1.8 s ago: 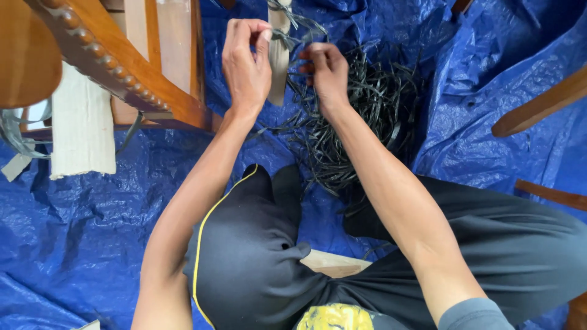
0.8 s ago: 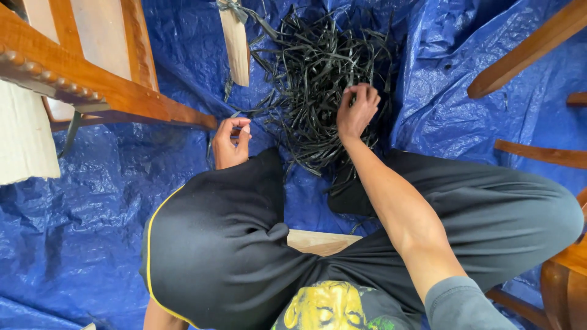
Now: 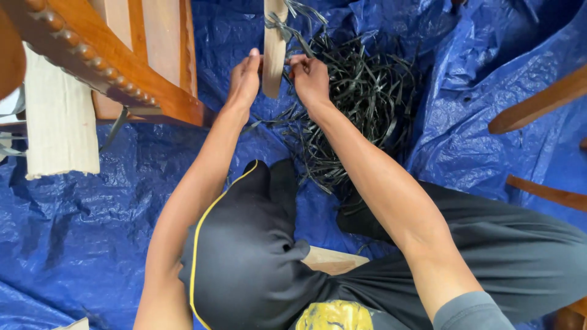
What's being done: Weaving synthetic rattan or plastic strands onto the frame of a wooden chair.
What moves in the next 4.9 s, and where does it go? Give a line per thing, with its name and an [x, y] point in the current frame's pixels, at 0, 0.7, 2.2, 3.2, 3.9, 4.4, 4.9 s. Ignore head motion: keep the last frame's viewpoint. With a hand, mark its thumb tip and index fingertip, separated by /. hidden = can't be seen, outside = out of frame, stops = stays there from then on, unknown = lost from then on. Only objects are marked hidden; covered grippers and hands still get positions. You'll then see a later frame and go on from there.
dark plastic strand: [286, 60] [275, 45] [273, 57] [280, 64] [273, 56] stops
left hand: [253, 52]/[263, 57] [253, 38]/[263, 36] [264, 70]/[268, 56] [274, 61]/[266, 60] [241, 51]/[254, 54] [231, 38]/[241, 50] [234, 39]/[241, 50]
right hand: [295, 61]/[289, 62] [294, 49]/[296, 57] [283, 57]/[280, 50] [286, 70]/[279, 58] [301, 53]/[297, 63] [303, 59]/[308, 63] [279, 65]/[287, 60]

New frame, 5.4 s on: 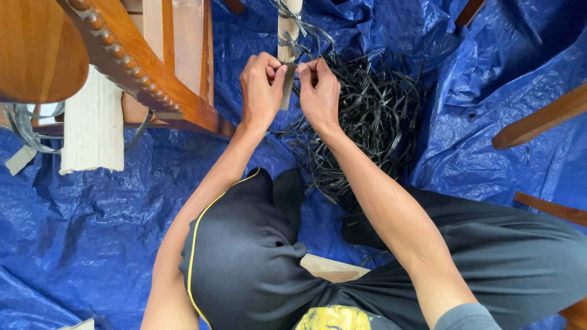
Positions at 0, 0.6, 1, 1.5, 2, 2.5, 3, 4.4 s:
dark plastic strand: hidden hidden hidden hidden hidden hidden [343, 122] [304, 84]
left hand: [284, 66]/[277, 70] [285, 64]/[289, 70] [283, 65]/[286, 71] [286, 69]/[280, 67] [288, 71]/[281, 64] [278, 65]/[275, 60] [282, 95]/[275, 85] [274, 78]/[281, 79]
right hand: [302, 65]/[304, 73] [290, 82]/[283, 88] [288, 84]/[283, 90] [296, 73]/[292, 78] [298, 61]/[291, 74] [306, 65]/[298, 74] [343, 118]/[342, 120] [308, 85]/[305, 81]

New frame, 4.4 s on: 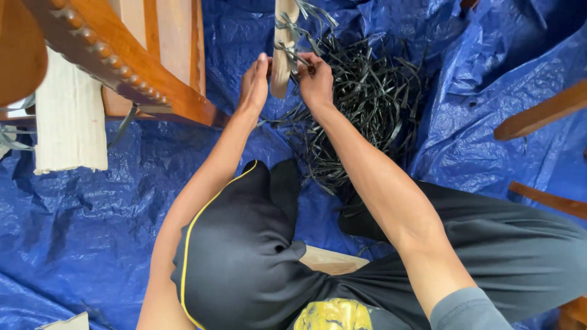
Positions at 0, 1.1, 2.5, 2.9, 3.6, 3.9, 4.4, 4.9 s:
dark plastic strand: [295, 62] [258, 52] [266, 76] [257, 74] [274, 69] [278, 73] [277, 68] [274, 65]
left hand: [263, 57]/[272, 58] [243, 62]/[246, 56] [259, 85]/[257, 74] [271, 93]/[271, 82] [268, 62]/[266, 65] [268, 60]/[267, 62] [275, 59]/[267, 68] [274, 61]/[278, 74]
right hand: [301, 63]/[297, 59] [296, 65]/[295, 71] [280, 83]/[276, 73] [276, 77]/[265, 62] [281, 77]/[274, 67] [278, 76]/[276, 74] [283, 83]/[277, 74] [287, 81]/[276, 66]

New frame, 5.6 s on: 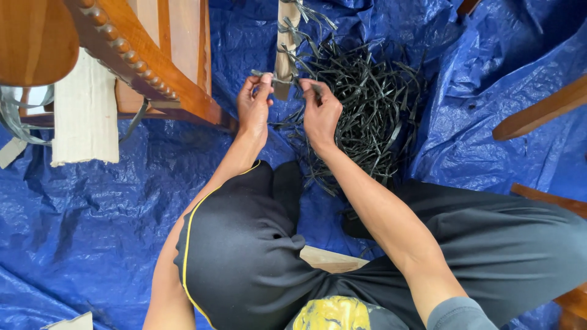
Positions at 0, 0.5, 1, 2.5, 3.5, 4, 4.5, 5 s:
dark plastic strand: [285, 82] [283, 74] [279, 77] [284, 86] [285, 81] [284, 82] [279, 80] [289, 56]
left hand: [270, 77]/[272, 81] [245, 61]/[251, 65] [254, 58]/[257, 64] [280, 78]/[280, 80] [280, 81]/[278, 82] [282, 84]/[281, 76] [271, 74]/[267, 74] [304, 91]/[302, 86]
right hand: [304, 85]/[302, 81] [318, 73]/[311, 81] [288, 83]/[302, 73] [293, 91]/[285, 94] [291, 82]/[289, 87] [291, 77]/[285, 91] [303, 89]/[295, 97] [393, 104]/[388, 105]

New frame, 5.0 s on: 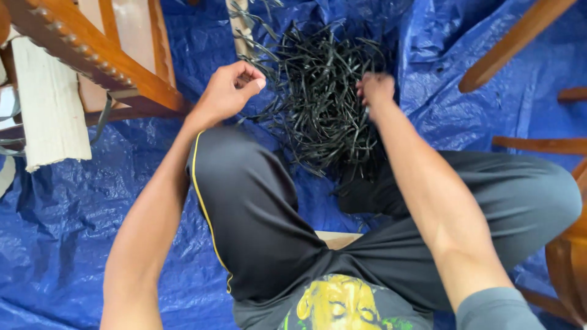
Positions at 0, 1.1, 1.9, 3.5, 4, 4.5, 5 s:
dark plastic strand: hidden [378, 111] [399, 52] [416, 52] [414, 45] [442, 42] hidden
left hand: [260, 80]/[258, 76] [381, 133]/[376, 117] [400, 77]/[392, 21] unknown
right hand: [365, 75]/[360, 77] [467, 42]/[468, 57] [425, 50]/[423, 55] [430, 49]/[429, 48] [433, 44]/[431, 42] [449, 50]/[451, 44] outside

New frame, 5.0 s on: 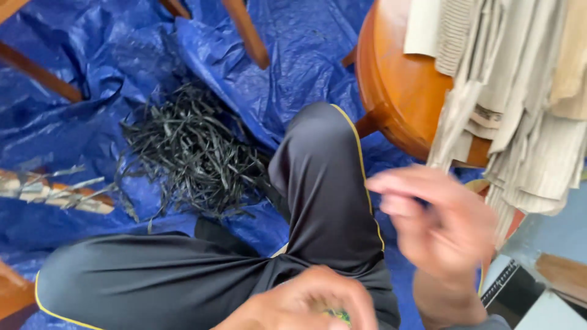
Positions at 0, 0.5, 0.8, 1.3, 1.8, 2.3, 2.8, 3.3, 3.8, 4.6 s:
narrow corrugated cardboard strip: [459, 105] [469, 103] [435, 81] [482, 88] [489, 91] [489, 91] [489, 91] [489, 91] [489, 91] hidden
wide corrugated cardboard strip: hidden hidden hidden hidden [433, 104] [441, 88] [428, 69] [367, 66] [384, 72] [500, 87]
right hand: [393, 183]/[394, 175] [483, 166]/[539, 127] [523, 148]/[544, 124] [524, 136]/[545, 119] [445, 155]/[471, 114] [442, 107]/[456, 56] [434, 108]/[447, 76] [425, 113]/[438, 80] [439, 113]/[451, 79] [554, 190]/[580, 189]

